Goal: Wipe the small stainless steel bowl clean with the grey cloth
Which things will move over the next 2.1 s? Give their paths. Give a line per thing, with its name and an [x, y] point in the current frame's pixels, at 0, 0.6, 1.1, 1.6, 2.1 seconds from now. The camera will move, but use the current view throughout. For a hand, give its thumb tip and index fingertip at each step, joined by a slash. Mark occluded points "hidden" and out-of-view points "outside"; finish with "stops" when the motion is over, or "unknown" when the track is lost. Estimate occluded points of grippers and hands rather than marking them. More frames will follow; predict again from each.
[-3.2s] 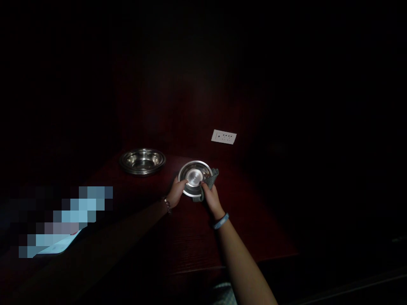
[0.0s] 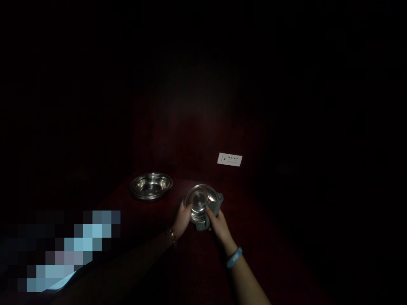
small stainless steel bowl: [200, 202] [203, 205] [208, 196] [205, 200] [206, 201]
grey cloth: [214, 208] [218, 206] stops
right hand: [206, 205]/[206, 207] [211, 204]/[211, 205] [213, 201]/[212, 201] stops

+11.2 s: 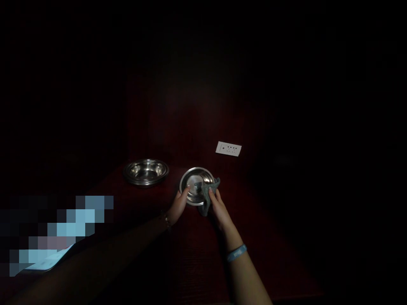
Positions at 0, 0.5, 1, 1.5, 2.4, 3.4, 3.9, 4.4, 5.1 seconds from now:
small stainless steel bowl: [196, 186] [200, 189] [201, 189] [202, 189] [207, 186] stops
grey cloth: hidden [211, 197] [211, 198] [212, 198] [214, 197] [218, 195] [221, 194] [219, 195] [217, 196]
left hand: [189, 185]/[190, 182] [191, 185]/[193, 182] [192, 185]/[194, 181] [198, 189]/[197, 182] [204, 200]/[204, 188] [205, 198]/[207, 190] [200, 196]/[204, 188] [204, 197]/[199, 182] [201, 197]/[201, 185]

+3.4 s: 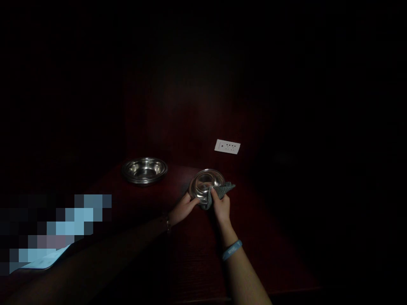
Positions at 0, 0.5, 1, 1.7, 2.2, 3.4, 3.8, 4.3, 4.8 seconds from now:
left hand: [203, 196]/[205, 188] [198, 194]/[202, 186] [202, 195]/[197, 180] [200, 194]/[199, 183] [196, 195]/[197, 188] [200, 195]/[199, 182] [200, 195]/[198, 182] [199, 195]/[197, 181] [197, 188]/[197, 182]

